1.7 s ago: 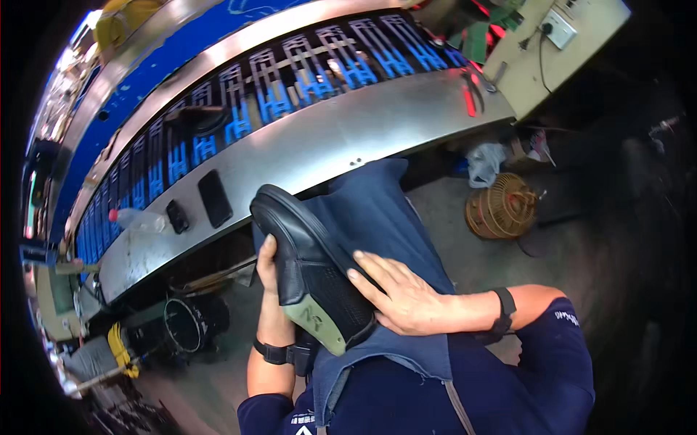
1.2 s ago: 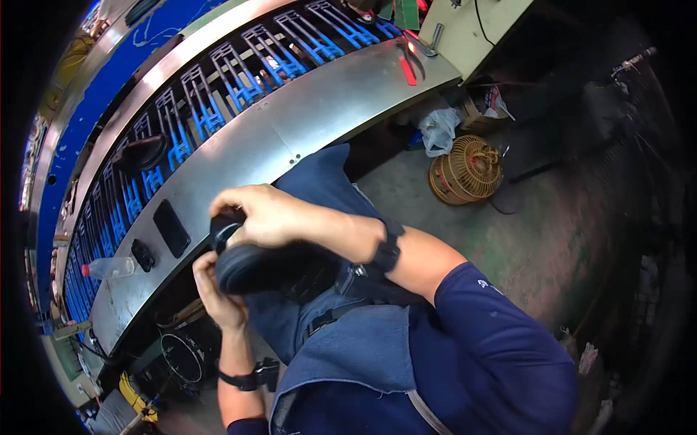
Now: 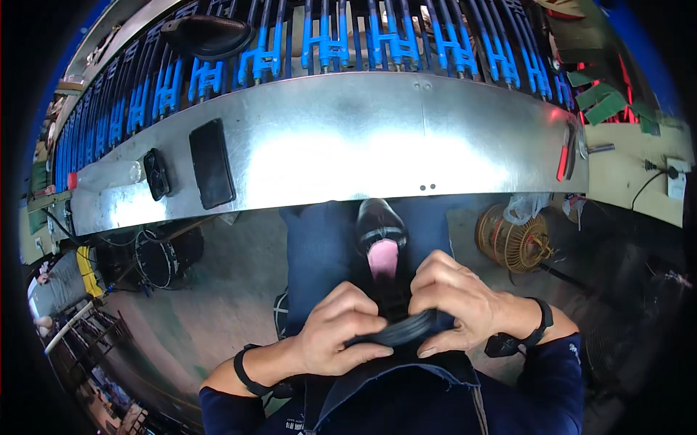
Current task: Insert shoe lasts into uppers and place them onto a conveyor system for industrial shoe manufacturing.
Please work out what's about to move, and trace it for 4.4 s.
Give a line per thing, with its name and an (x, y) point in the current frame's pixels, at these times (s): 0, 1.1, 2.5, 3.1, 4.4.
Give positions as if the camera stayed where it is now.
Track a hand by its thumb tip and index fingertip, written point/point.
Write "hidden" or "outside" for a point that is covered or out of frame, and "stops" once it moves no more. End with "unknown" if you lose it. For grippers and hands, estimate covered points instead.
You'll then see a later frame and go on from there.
black shoe with sole on green last: (386, 272) (388, 327) (370, 264) (308, 246) hidden
left hand: (388, 354)/(385, 326) (390, 399)/(411, 333) (400, 253)/(375, 204) (280, 260)/(324, 235) (259, 66)/(247, 56)
right hand: (415, 350)/(416, 313) (410, 388)/(388, 377) (411, 248)/(413, 205) (426, 328)/(429, 284) (525, 68)/(543, 65)

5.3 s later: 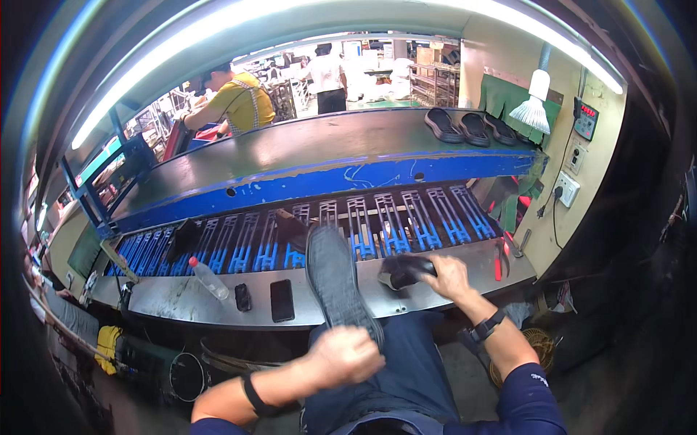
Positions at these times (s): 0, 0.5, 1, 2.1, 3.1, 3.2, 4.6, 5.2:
black shoe upper on green last: (405, 272) (417, 363) (415, 360) (384, 391) (386, 392) (387, 393) (398, 394) (424, 367)
black rubber sole: (339, 285) (341, 364) (332, 372) (376, 358) (363, 370) (363, 371) (377, 378) (402, 347)
left hand: (380, 360)/(363, 357) (311, 323)/(303, 317) (291, 331)/(328, 331) (337, 357)/(357, 344) (344, 351)/(380, 350) (344, 354)/(380, 352) (386, 404)/(381, 357) (415, 387)/(395, 333)
right hand: (424, 276)/(431, 260) (415, 317)/(407, 314) (438, 345)/(407, 353) (407, 373)/(398, 390) (418, 385)/(387, 387) (416, 386)/(387, 387) (425, 381)/(391, 389) (445, 351)/(406, 353)

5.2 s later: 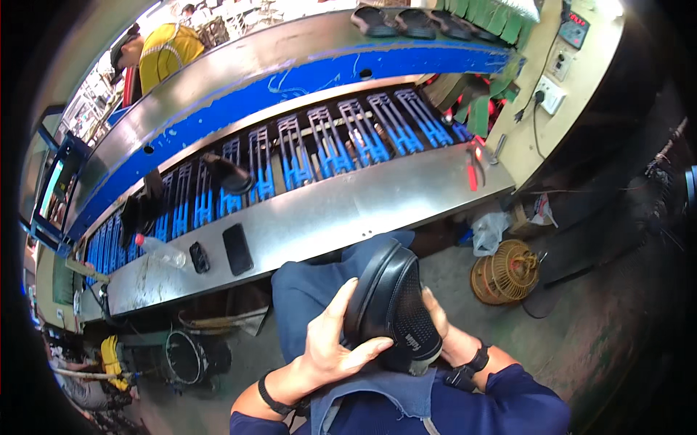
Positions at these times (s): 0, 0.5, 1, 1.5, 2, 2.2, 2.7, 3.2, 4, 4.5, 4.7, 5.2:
black shoe upper on green last: (401, 310) (402, 315) (324, 293) (291, 345) (290, 339) (292, 340) (299, 337) (325, 316) (332, 274) (325, 243) (328, 244) (329, 283)
black rubber sole: (370, 288) (367, 293) (345, 259) (306, 320) (313, 315) (304, 317) (308, 312) (332, 356) (345, 307) (330, 253) (330, 252) (327, 301)
left hand: (392, 342)/(355, 279) (362, 329)/(356, 275) (323, 305)/(300, 261) (249, 319)/(287, 283) (252, 318)/(296, 279) (255, 324)/(297, 276) (262, 304)/(304, 286) (291, 295)/(300, 290) (348, 354)/(355, 347) (322, 266)/(319, 254) (323, 264)/(320, 251) (337, 325)/(317, 261)
right hand: (424, 283)/(379, 288) (420, 287)/(379, 292) (356, 303)/(355, 291) (303, 321)/(298, 275) (311, 299)/(279, 270) (308, 320)/(280, 285) (344, 349)/(319, 314) (325, 326)/(302, 279) (376, 338)/(375, 331) (332, 261)/(338, 242) (332, 260)/(338, 240) (343, 296)/(325, 284)

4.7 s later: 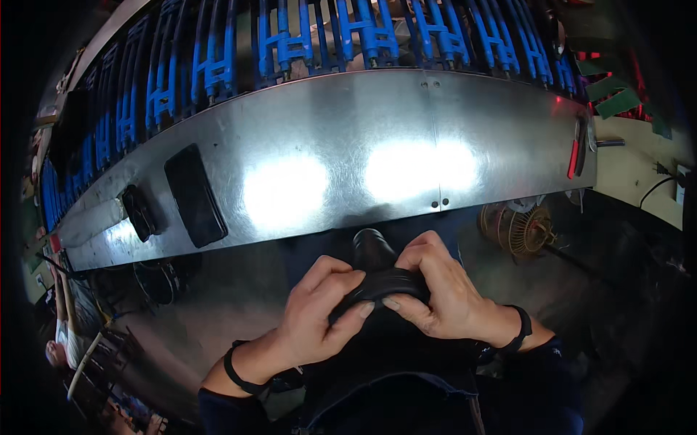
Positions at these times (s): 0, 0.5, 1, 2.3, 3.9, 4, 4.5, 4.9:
black shoe upper on green last: (377, 263) (397, 409) outside (396, 359) (367, 160) (244, 75) (170, 64) (170, 64)
black rubber sole: (382, 286) (392, 419) outside (381, 303) (400, 170) (280, 89) (180, 73) (180, 73)
black shoe upper on green last: hidden hidden (603, 51) (603, 51) (603, 51) (603, 51) (584, 55) (617, 137)
left hand: (367, 308)/(362, 280) (394, 421)/(381, 364) outside (372, 307)/(327, 269) (354, 180)/(327, 143) (242, 62)/(229, 67) (250, 113)/(232, 68) unknown
right hand: (385, 303)/(402, 266) (413, 406)/(388, 388) outside (376, 310)/(366, 282) (526, 117)/(500, 107) (535, 67)/(539, 66) (538, 51)/(532, 51) (492, 133)/(516, 115)

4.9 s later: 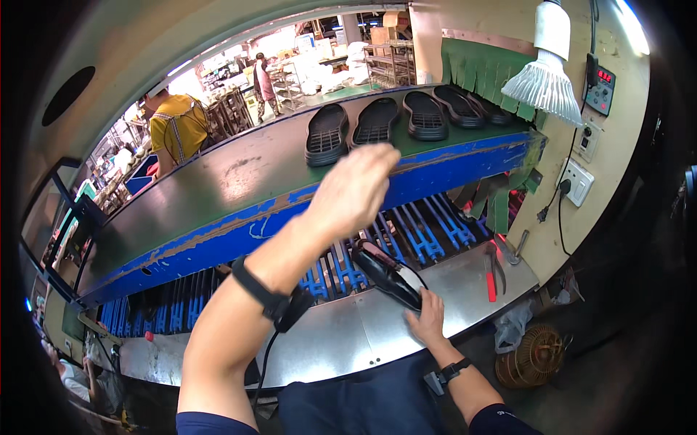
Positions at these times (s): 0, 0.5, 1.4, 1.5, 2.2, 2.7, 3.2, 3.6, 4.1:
black shoe upper on green last: (388, 274) (383, 264) outside outside outside outside outside outside outside
black rubber sole: (425, 115) (417, 117) (316, 415) (323, 410) outside (290, 434) outside outside outside
left hand: (384, 183)/(395, 154) (429, 143)/(420, 133) (295, 397)/(278, 390) (295, 381)/(289, 375) (237, 418)/(275, 401) (231, 420)/(289, 410) outside outside outside
right hand: (412, 308)/(420, 289) (396, 299)/(404, 282) (393, 387)/(392, 372) (376, 394)/(373, 382) outside/(364, 424) outside outside stops

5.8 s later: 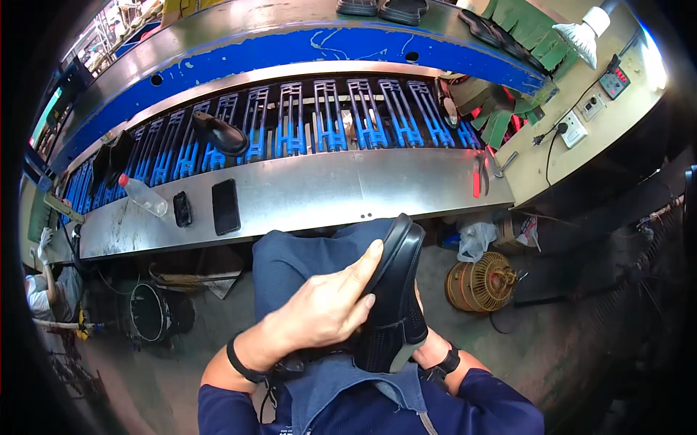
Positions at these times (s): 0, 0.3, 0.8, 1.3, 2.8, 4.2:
black shoe upper on green last: (396, 304) (381, 270) (293, 309) (311, 330) (335, 254) (342, 253)
black rubber sole: (378, 272) (352, 250) (322, 278) (282, 282) (347, 301) (345, 267)
left hand: (368, 305)/(375, 243) (377, 297)/(330, 218) (257, 277)/(295, 253) (257, 277)/(287, 243) (336, 349)/(346, 339) (326, 258)/(322, 242)
right hand: (412, 271)/(367, 270) (405, 256)/(360, 244) (324, 290)/(324, 242) (302, 293)/(298, 247) (367, 334)/(369, 323) (344, 233)/(329, 229)

